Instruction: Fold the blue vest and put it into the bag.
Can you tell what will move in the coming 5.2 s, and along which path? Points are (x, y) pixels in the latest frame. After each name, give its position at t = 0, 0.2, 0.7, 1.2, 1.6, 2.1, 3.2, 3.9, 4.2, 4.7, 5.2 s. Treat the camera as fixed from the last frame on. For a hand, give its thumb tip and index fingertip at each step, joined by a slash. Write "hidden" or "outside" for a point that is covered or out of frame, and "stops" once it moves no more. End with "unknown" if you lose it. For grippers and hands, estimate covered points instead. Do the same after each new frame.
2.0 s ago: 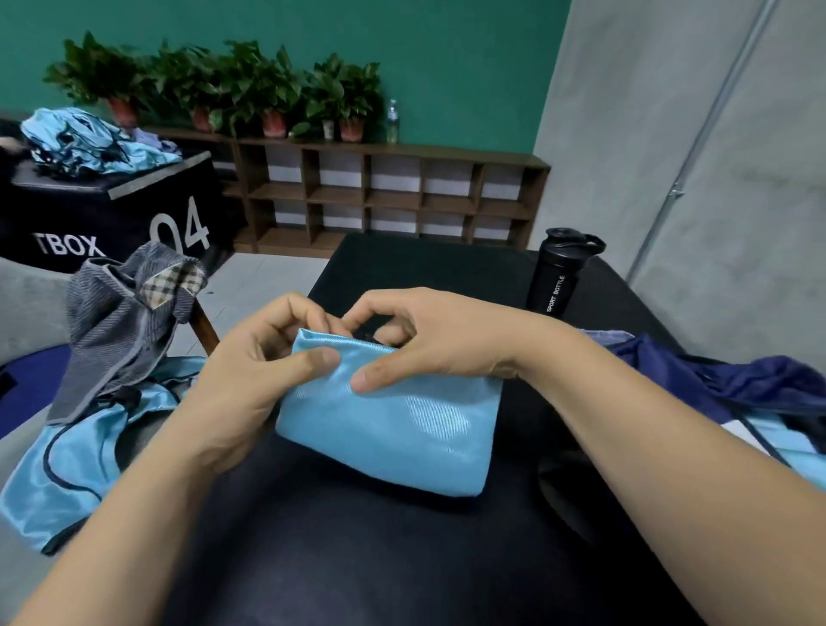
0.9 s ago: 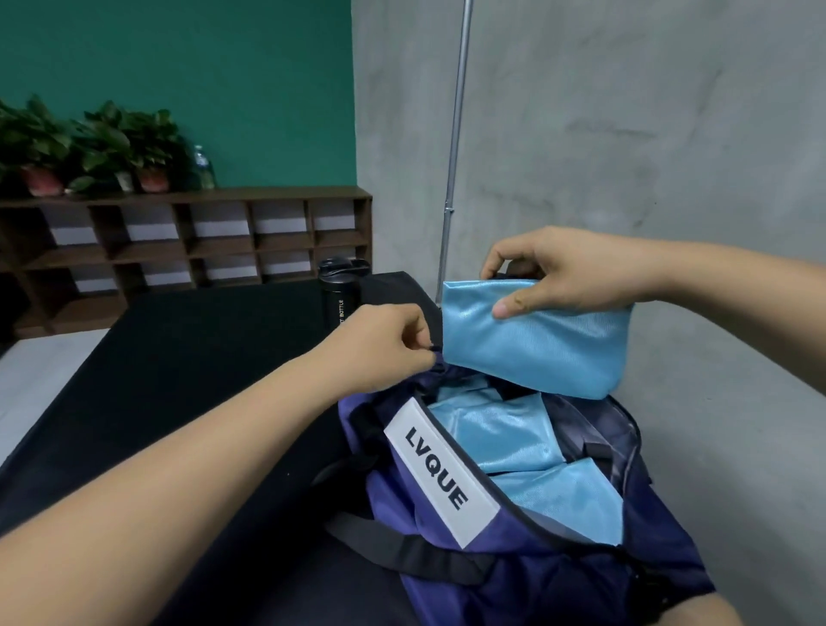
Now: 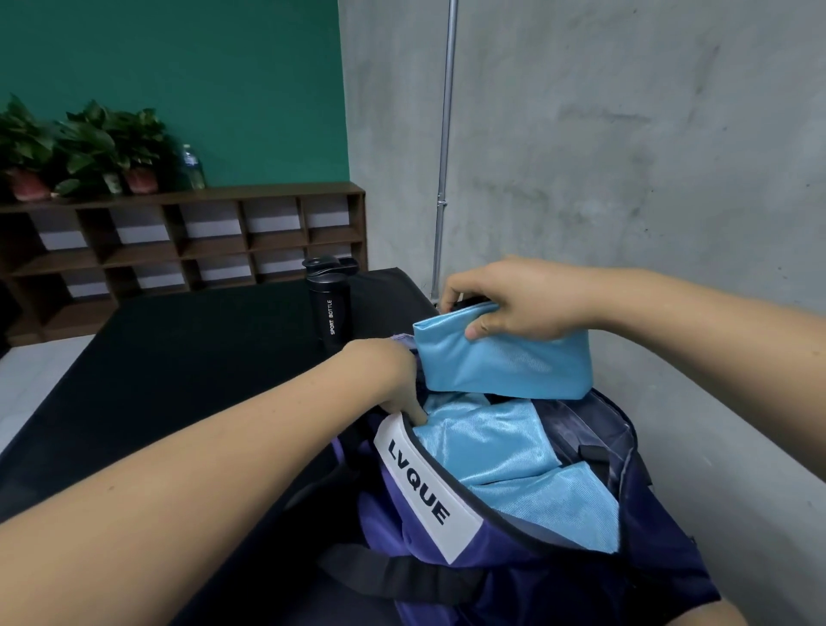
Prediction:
folded light blue vest: (506, 356) (515, 358) (472, 427) (455, 394) (450, 405) (460, 384) (490, 391) (486, 434) (480, 429) (484, 414) (484, 414)
purple LVQUE duffel bag: (510, 503) (512, 504) (495, 497) (486, 491) (485, 491) (477, 486) (473, 478) (482, 486) (481, 491) (484, 429) (484, 429)
left hand: (428, 417)/(404, 392) (408, 377)/(392, 369) (377, 344)/(371, 358) (381, 336)/(374, 358) (395, 346)/(387, 362) (404, 363)/(396, 333) (462, 317)/(437, 324) (405, 330)/(415, 335) (402, 349)/(402, 345) (337, 422)/(314, 416) (10, 588)/outside
right hand: (465, 334)/(448, 316) (475, 335)/(455, 321) (418, 372)/(388, 366) (461, 442)/(439, 411) (472, 436)/(419, 392) (436, 433)/(413, 382) (434, 445)/(423, 427) (419, 397)/(414, 378) (422, 404)/(414, 384) (376, 334)/(377, 336) (65, 508)/(92, 482)

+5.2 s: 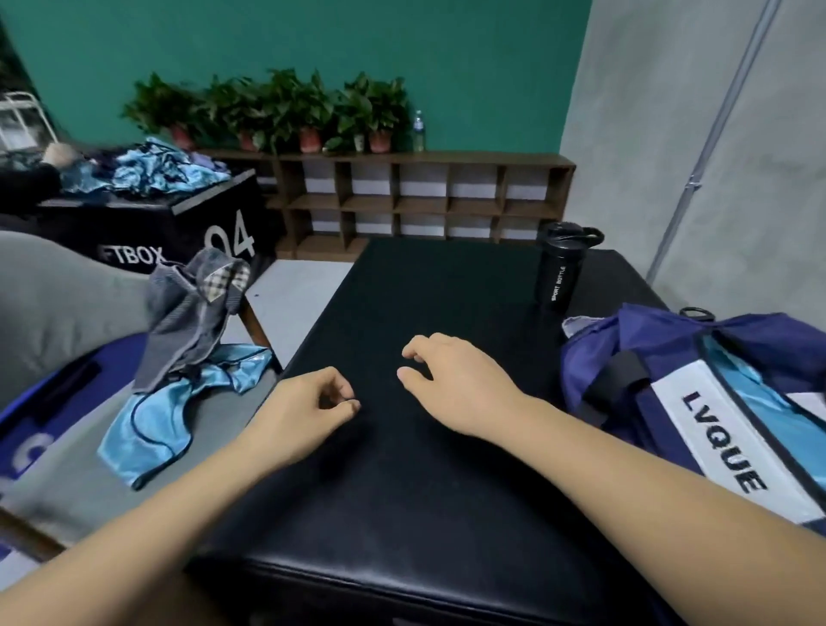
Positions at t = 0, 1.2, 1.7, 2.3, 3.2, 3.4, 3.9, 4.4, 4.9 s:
light blue vest with black trim: (168, 410) (176, 403) (196, 391) (166, 455) (357, 465) (374, 422) (345, 506) (358, 563) (378, 541)
left hand: (355, 406)/(345, 406) (182, 457)/(171, 469) (181, 434)/(176, 434) (217, 297)/(215, 303) (263, 94)/(278, 62) (216, 81)/(235, 49) (236, 61)/(245, 32) (345, 244)/(341, 218) (262, 464)/(243, 483)
right hand: (402, 367)/(407, 357) (352, 416)/(354, 391) (355, 430)/(357, 407) (328, 396)/(331, 367) (481, 121)/(490, 131) (583, 33)/(588, 42) (549, 151)/(557, 115) (486, 259)/(490, 270) (578, 336)/(563, 338)

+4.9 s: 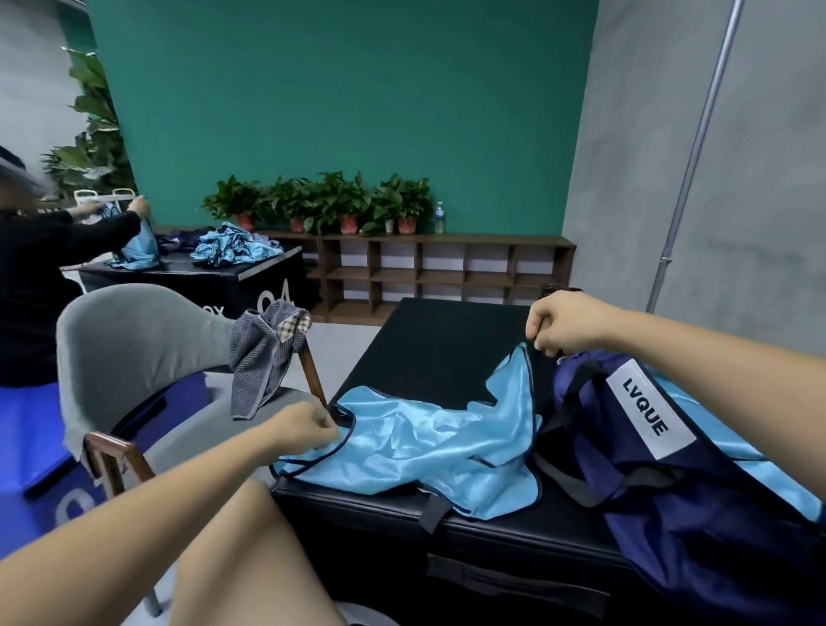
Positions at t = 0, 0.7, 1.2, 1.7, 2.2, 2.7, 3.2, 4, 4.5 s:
light blue vest with black trim: (426, 445) (427, 445) (422, 422) (417, 417) (422, 413) (432, 426) (438, 443) (424, 354) (422, 286)
left hand: (336, 436)/(324, 447) (354, 379)/(347, 385) (389, 300)/(384, 301) (392, 275)/(387, 276) (408, 288)/(404, 290) (313, 401)/(308, 408) (319, 429)/(300, 435) (287, 195)/(302, 195) (276, 54)/(267, 40)
right hand: (548, 342)/(538, 344) (515, 360)/(510, 365) (460, 324)/(464, 333) (435, 342)/(444, 345) (457, 264)/(446, 278) (491, 296)/(489, 298) (512, 346)/(502, 349) (565, 175)/(547, 160) (628, 26)/(650, 17)

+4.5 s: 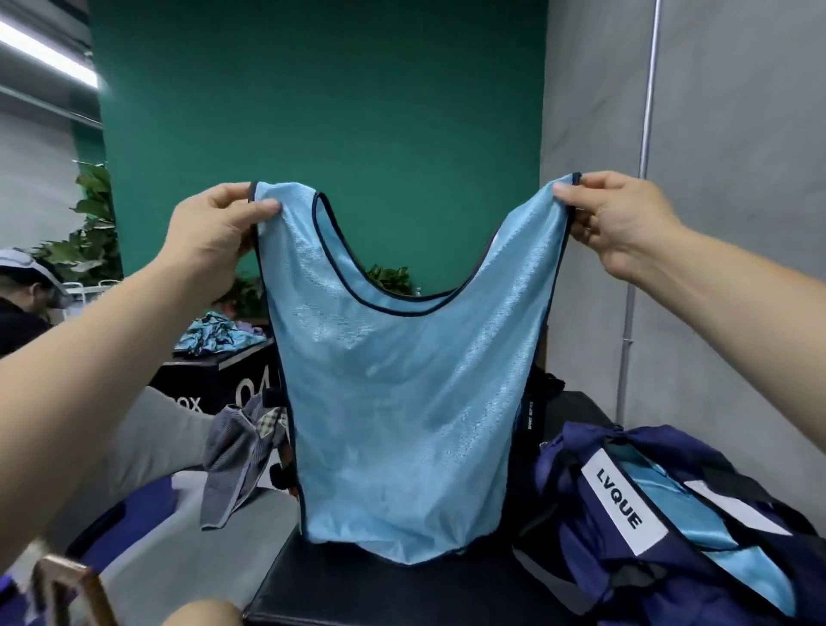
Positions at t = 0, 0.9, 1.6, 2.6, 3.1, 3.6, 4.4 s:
light blue vest with black trim: (400, 394) (405, 385) (419, 482) (424, 539) (417, 546) stops
left hand: (278, 208)/(270, 196) (244, 97)/(222, 91) (332, 314)/(330, 320) (365, 395)/(363, 397) (374, 404)/(361, 401) (370, 439)/(365, 434) (296, 537)/(318, 523)
right hand: (548, 192)/(564, 185) (598, 99)/(618, 92) (514, 308)/(517, 299) (493, 391)/(474, 389) (498, 410)/(484, 398) (477, 437)/(462, 426) (512, 562)/(505, 550)

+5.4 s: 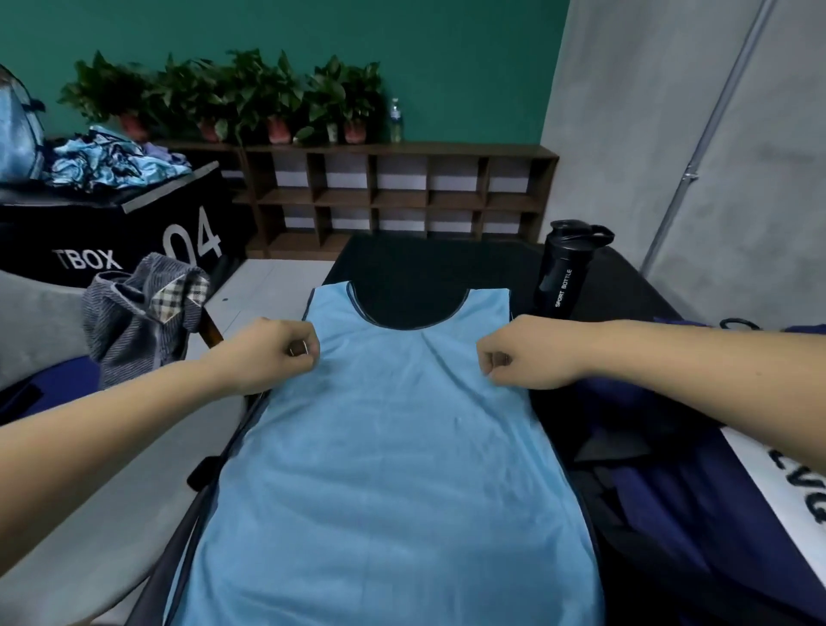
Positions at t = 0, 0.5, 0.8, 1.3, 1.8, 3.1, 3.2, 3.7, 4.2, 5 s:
light blue vest with black trim: (394, 458) (396, 406) (400, 402) (397, 394) (394, 459) (396, 565) (395, 568) (398, 546) (397, 501) (427, 483)
left hand: (310, 359)/(313, 363) (326, 292)/(334, 284) (333, 290)/(338, 284) (326, 268)/(322, 270) (287, 287)/(278, 289) outside outside (229, 510)/(218, 481) (315, 379)/(311, 364) (410, 389)/(415, 374)
right hand: (498, 373)/(497, 378) (489, 296)/(485, 287) (489, 296)/(487, 285) (488, 290)/(492, 283) (512, 312)/(510, 303) outside outside (627, 579)/(568, 565) outside/(502, 625) (472, 575)/(468, 568)

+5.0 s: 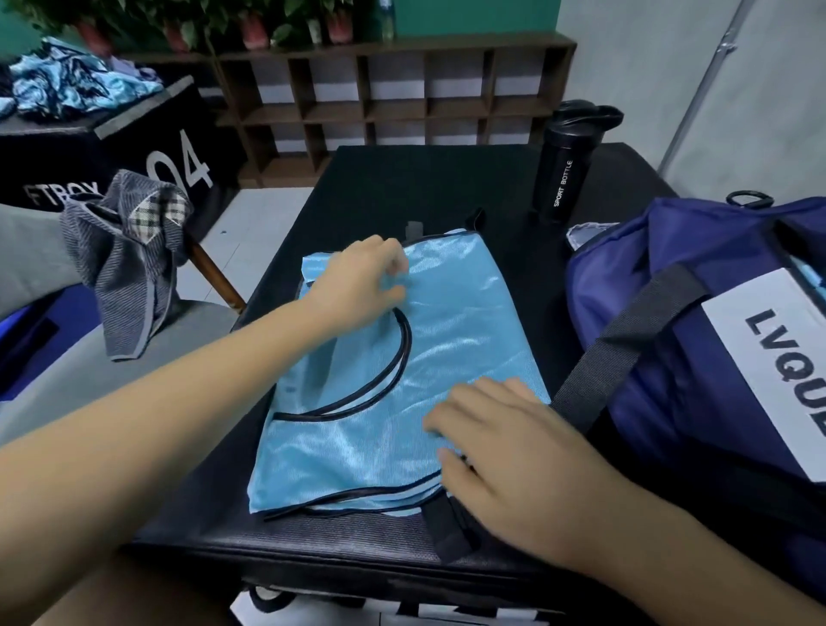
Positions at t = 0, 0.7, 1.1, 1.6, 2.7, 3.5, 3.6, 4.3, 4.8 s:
light blue vest with black trim: (400, 368) (397, 376) (401, 375) (383, 401) (388, 357) (396, 357) (396, 357) (394, 350) (389, 349)
left hand: (394, 292)/(398, 277) (306, 532)/(309, 507) (303, 500)/(300, 487) (269, 399)/(266, 390) (373, 335)/(367, 333) (390, 348)/(391, 298) (384, 340)/(379, 292) (305, 318)/(278, 325) (316, 321)/(287, 331)
right hand: (441, 445)/(440, 442) (531, 482)/(527, 471) (530, 462)/(532, 466) (493, 385)/(493, 379) (417, 324)/(432, 330) (438, 324)/(446, 265) (437, 323)/(431, 291) (461, 330)/(456, 305) (462, 324)/(458, 270)

